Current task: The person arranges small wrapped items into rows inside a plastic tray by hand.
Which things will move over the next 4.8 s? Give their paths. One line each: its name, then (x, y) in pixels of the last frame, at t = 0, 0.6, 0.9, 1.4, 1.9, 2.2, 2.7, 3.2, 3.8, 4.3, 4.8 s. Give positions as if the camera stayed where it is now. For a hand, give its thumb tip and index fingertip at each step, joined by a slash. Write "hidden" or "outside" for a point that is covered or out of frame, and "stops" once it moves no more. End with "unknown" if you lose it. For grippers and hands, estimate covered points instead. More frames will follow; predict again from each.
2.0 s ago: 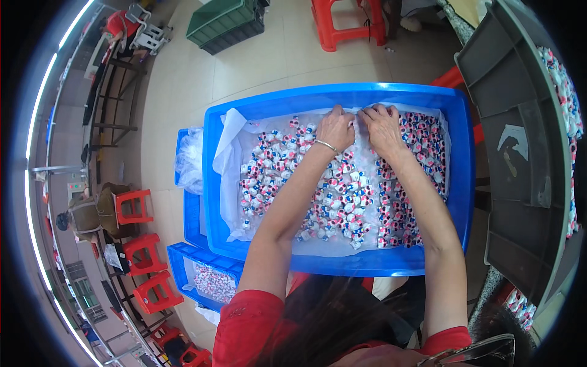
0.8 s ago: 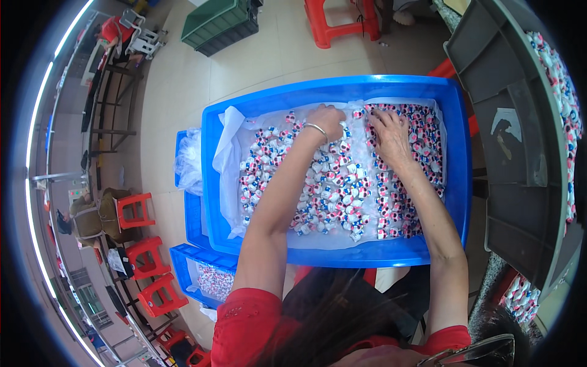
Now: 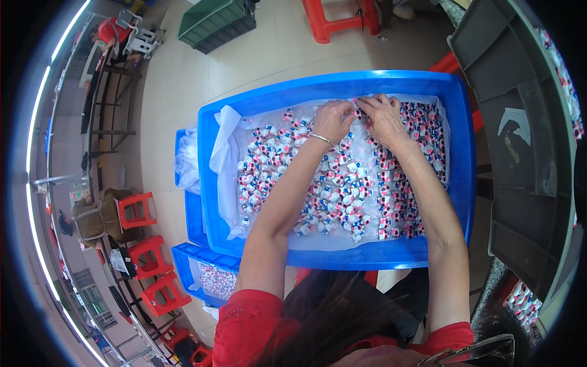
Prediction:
small white, pink and blue item: hidden hidden hidden hidden (351, 135) (359, 126) stops
left hand: (353, 117)/(350, 112) (356, 132)/(356, 126) (358, 126)/(357, 120) (349, 139)/(347, 128) (356, 140)/(350, 134) (362, 128)/(347, 131) (344, 154)/(351, 147) (350, 160)/(357, 150) (362, 157)/(362, 149) (355, 150)/(356, 142) (361, 145)/(362, 143)
right hand: (369, 120)/(358, 102) (384, 140)/(374, 121) (376, 142)/(368, 128) (379, 140)/(376, 129) (382, 156)/(376, 144) (375, 154)/(368, 142) (386, 161)/(379, 147) (394, 164)/(391, 150) (383, 171)/(380, 159) (371, 159)/(371, 153) (374, 160)/(372, 152)

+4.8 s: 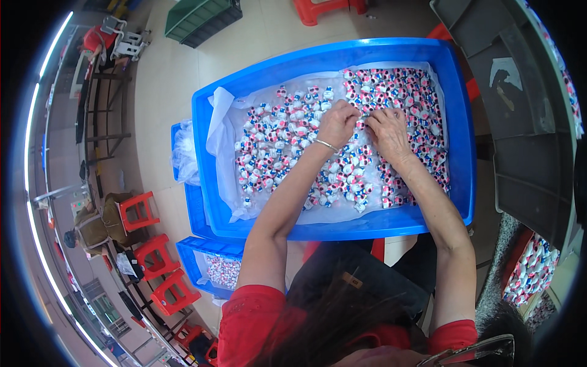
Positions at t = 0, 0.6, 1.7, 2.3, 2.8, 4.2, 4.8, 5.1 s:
left hand: (355, 117)/(356, 114) (349, 139)/(347, 130) (367, 149)/(366, 143) (367, 136)/(367, 130) (369, 140)/(366, 132) (349, 137)/(351, 132) (370, 157)/(375, 145) (365, 193)/(369, 184)
right hand: (370, 130)/(367, 123) (385, 130)/(379, 117) (386, 152)/(381, 139) (387, 150)/(382, 139) (388, 149)/(383, 138) (391, 157)/(382, 141) (394, 161)/(388, 147) (396, 159)/(390, 147)

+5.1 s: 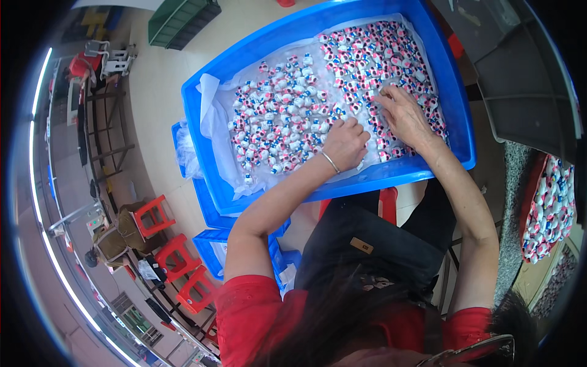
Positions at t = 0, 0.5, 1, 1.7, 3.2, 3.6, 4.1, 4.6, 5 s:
left hand: (362, 152)/(365, 142) (360, 122)/(358, 116) (354, 134)/(356, 125) (362, 129)/(364, 123) (354, 163)/(358, 162) (363, 161)/(369, 157) (312, 166)/(328, 156) (264, 193)/(261, 182) (303, 264)/(303, 259)
right hand: (386, 111)/(377, 100) (384, 118)/(375, 105) (385, 118)/(376, 106) (387, 123)/(378, 112) (386, 124)/(376, 113) (387, 125)/(377, 114) (397, 130)/(388, 119) (400, 129)/(401, 115) (390, 116)/(389, 105)

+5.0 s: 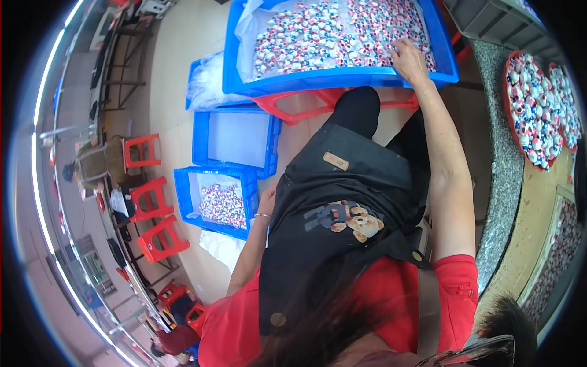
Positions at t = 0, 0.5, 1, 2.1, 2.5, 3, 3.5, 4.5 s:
small white, pink and blue item: hidden hidden hidden (335, 7) (342, 5) (338, 2) (344, 3) outside
left hand: (282, 188)/(284, 183) (284, 199)/(286, 193) (278, 85)/(276, 81) (330, 12)/(329, 12) (340, 17)/(340, 12) (341, 7)/(343, 2) (346, 8)/(344, 4) (337, 11)/(337, 8)
right hand: (391, 49)/(392, 44) (389, 47)/(389, 43) (395, 58)/(397, 53) (328, 72)/(319, 52) (360, 51)/(355, 35) (364, 33)/(360, 22) (352, 7)/(349, 1) (358, 15)/(349, 6)

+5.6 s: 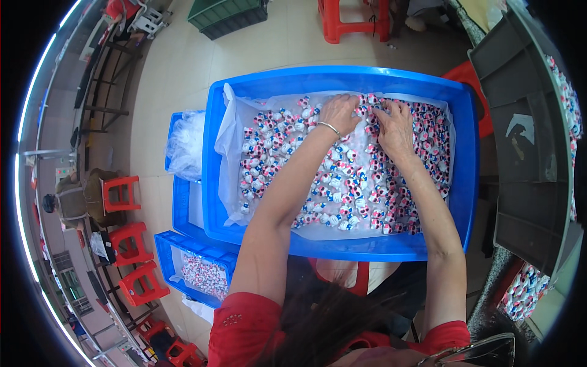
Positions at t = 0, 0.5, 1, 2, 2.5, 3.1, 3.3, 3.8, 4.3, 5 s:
small white, pink and blue item: hidden hidden (344, 131) (358, 122) (360, 122) hidden hidden hidden hidden hidden
left hand: (357, 117)/(354, 108) (340, 140)/(347, 136) (337, 134)/(343, 133) (356, 127)/(358, 117) (338, 150)/(344, 146) (358, 136)/(360, 127) (350, 136)/(353, 126) (345, 153)/(349, 145) (353, 149)/(350, 139) (357, 163)/(360, 150)
right hand: (383, 126)/(374, 109) (387, 133)/(380, 119) (382, 138)/(378, 126) (377, 132)/(373, 123) (384, 135)/(375, 120) (381, 146)/(368, 132) (379, 148)/(364, 132) (384, 157)/(371, 143) (369, 148)/(360, 135) (379, 164)/(369, 151)

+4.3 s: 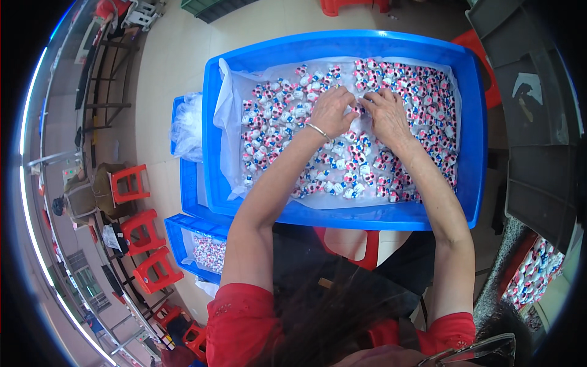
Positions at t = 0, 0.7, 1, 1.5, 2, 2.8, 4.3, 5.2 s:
small white, pink and blue item: hidden hidden hidden hidden hidden (361, 124) (377, 206) (458, 341)
left hand: (354, 116)/(351, 106) (360, 130)/(362, 117) (355, 118)/(358, 112) (359, 140)/(365, 136) (366, 140)/(368, 126) (359, 131)/(361, 120) (366, 206)/(372, 195) (439, 344)/(458, 348)
right hand: (372, 114)/(362, 102) (382, 130)/(371, 117) (377, 132)/(369, 122) (383, 128)/(378, 118) (388, 132)/(383, 122) (390, 150)/(386, 142) (383, 226)/(388, 211) (457, 342)/(464, 329)

